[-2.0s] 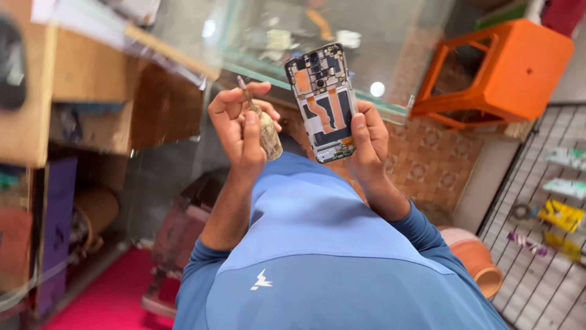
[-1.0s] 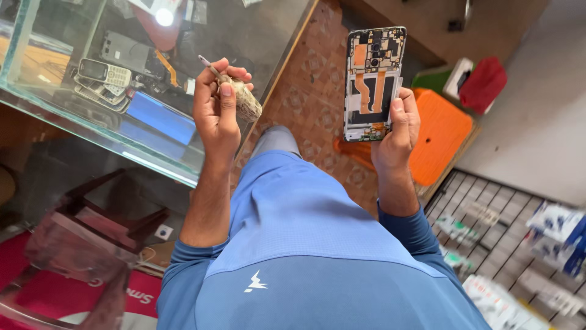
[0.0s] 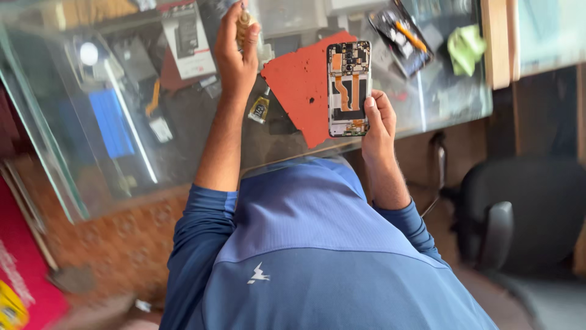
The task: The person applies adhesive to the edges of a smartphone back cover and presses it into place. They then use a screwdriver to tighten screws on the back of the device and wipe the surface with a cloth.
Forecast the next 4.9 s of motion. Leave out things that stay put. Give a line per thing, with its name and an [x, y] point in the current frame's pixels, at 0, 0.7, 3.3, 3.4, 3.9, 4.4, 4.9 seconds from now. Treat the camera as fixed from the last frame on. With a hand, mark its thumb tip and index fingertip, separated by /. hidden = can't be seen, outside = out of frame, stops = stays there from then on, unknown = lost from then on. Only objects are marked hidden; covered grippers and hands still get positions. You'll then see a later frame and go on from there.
opened black smartphone: [349, 89] [355, 51] [369, 24] [370, 22] [366, 19] stops
stained squeeze bottle with nozzle: [244, 27] outside stops
left hand: [253, 26]/[240, 5] [343, 65]/[350, 17] [390, 7]/outside [393, 8]/outside [392, 7]/outside [388, 8]/outside [387, 9]/outside
right hand: [371, 94]/[361, 90] [365, 91]/[372, 69] unknown

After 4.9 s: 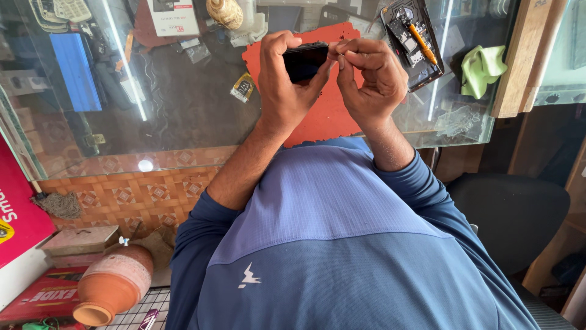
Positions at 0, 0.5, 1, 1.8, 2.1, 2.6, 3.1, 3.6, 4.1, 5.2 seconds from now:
opened black smartphone: [305, 62] [304, 63] [306, 64] [312, 68] [312, 70] [312, 68] [311, 68] [313, 68] [312, 67] [206, 93]
small thin metal blade: [334, 51] [332, 53] [331, 55] [339, 59] [339, 61] [340, 64] [340, 65] [340, 66] [340, 60] hidden
left hand: [329, 61]/[295, 40] [326, 61]/[293, 44] [331, 60]/[296, 44] [333, 69]/[302, 50] [333, 72]/[305, 52] [335, 70]/[302, 52] [334, 70]/[302, 54] [336, 70]/[303, 54] [338, 69]/[303, 51] [191, 81]/[157, 74]
right hand: [341, 52]/[348, 53] [341, 53]/[350, 54] [341, 55]/[350, 55] [349, 50]/[356, 47] [349, 48]/[354, 45] [348, 65]/[359, 61] [350, 66]/[361, 69] [346, 66]/[359, 74] [349, 59]/[356, 52] unknown

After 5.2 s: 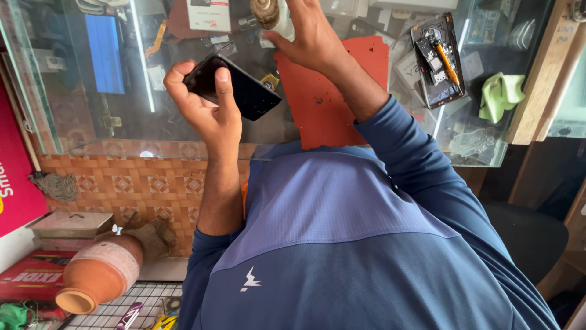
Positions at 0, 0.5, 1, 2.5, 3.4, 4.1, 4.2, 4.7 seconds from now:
opened black smartphone: [234, 87] [296, 56] [311, 55] [304, 55] [304, 56] [304, 53] [305, 53] [289, 52]
stained squeeze bottle with nozzle: [266, 11] [402, 66] [389, 98] [396, 93] [384, 91] [373, 104] [373, 106] [398, 104]
left hand: [223, 74]/[192, 64] [292, 49]/[278, 40] [316, 57]/[307, 48] [293, 45]/[290, 31] [292, 45]/[290, 30] [292, 44]/[290, 29] [293, 44]/[290, 28] [250, 40]/[242, 26]

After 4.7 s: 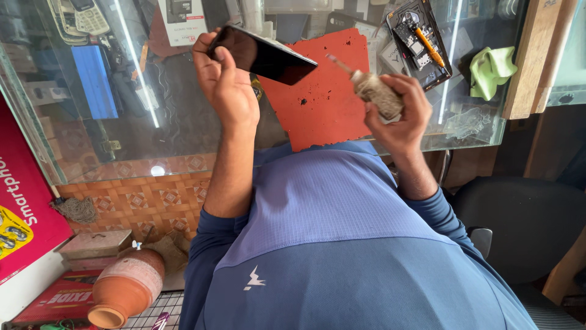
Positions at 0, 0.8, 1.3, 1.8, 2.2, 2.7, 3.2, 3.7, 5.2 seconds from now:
opened black smartphone: [263, 55] [294, 65] [305, 63] [308, 63] [314, 62] [318, 62] [318, 64] [319, 63] [308, 64]
stained squeeze bottle with nozzle: [377, 94] [448, 40] outside stops
left hand: [222, 50]/[212, 36] [319, 63]/[267, 39] [340, 60]/[297, 42] [341, 60]/[301, 42] [346, 60]/[313, 44] [345, 58]/[324, 44] [347, 64]/[329, 53] [344, 62]/[333, 51] [331, 54]/[309, 46]
right hand: [372, 101]/[387, 78] outside [337, 71]/[354, 45] [342, 48]/[350, 48] [348, 45]/[357, 49] [358, 47]/[364, 52] [358, 49]/[365, 56] [355, 54]/[359, 57] [344, 59]/[344, 54]

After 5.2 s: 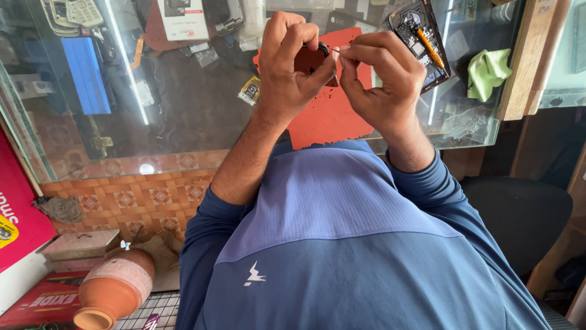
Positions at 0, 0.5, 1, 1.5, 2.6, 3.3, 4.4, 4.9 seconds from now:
opened black smartphone: [311, 60] [311, 58] [314, 56] [317, 60] [325, 67] [313, 63] [294, 58] [294, 59]
small thin metal blade: [334, 50] [332, 51] [334, 49] [339, 53] [345, 66] [330, 58] [318, 70] [330, 81]
left hand: [334, 51]/[313, 42] [335, 51]/[316, 40] [337, 49]/[321, 39] [341, 54]/[327, 44] [348, 68]/[338, 52] [324, 70]/[313, 44] [286, 29]/[267, 39] [281, 28]/[260, 41]
right hand: [348, 56]/[349, 50] [341, 53]/[344, 51] [343, 52]/[346, 51] [348, 54]/[353, 56] [353, 68]/[358, 68] [336, 54]/[341, 56] [324, 77]/[332, 75] [333, 86]/[341, 86]

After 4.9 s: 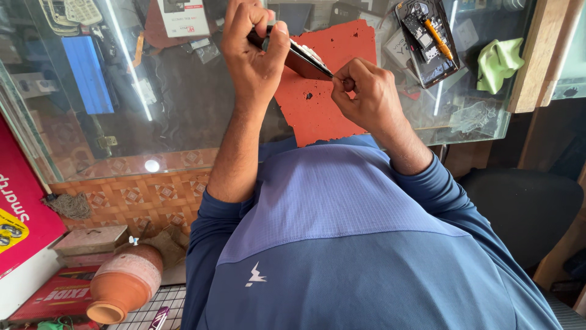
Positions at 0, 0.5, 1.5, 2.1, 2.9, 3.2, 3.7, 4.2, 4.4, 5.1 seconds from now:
opened black smartphone: [295, 55] [299, 58] [346, 81] [353, 84] [346, 79] [346, 79] [350, 76] [350, 70] [329, 54] [295, 50]
small thin metal blade: [333, 77] [338, 84] [371, 88] [371, 92] [358, 83] [356, 81] [355, 79] [358, 68] [354, 41] hidden
left hand: [282, 23]/[260, 37] [286, 23]/[265, 39] [375, 99]/[345, 51] [380, 101]/[363, 60] [348, 100]/[354, 53] [342, 98]/[354, 55] [337, 93]/[354, 51] [335, 87]/[356, 52] [306, 63]/[343, 42] [252, 23]/[316, 27]
right hand: [337, 81]/[344, 81] [342, 87]/[350, 89] [391, 92]/[383, 86] [387, 104]/[377, 94] [377, 88]/[365, 84] [372, 88]/[360, 80] [369, 82]/[358, 81] [376, 73]/[360, 70] [383, 48]/[369, 46] [385, 40]/[385, 43]

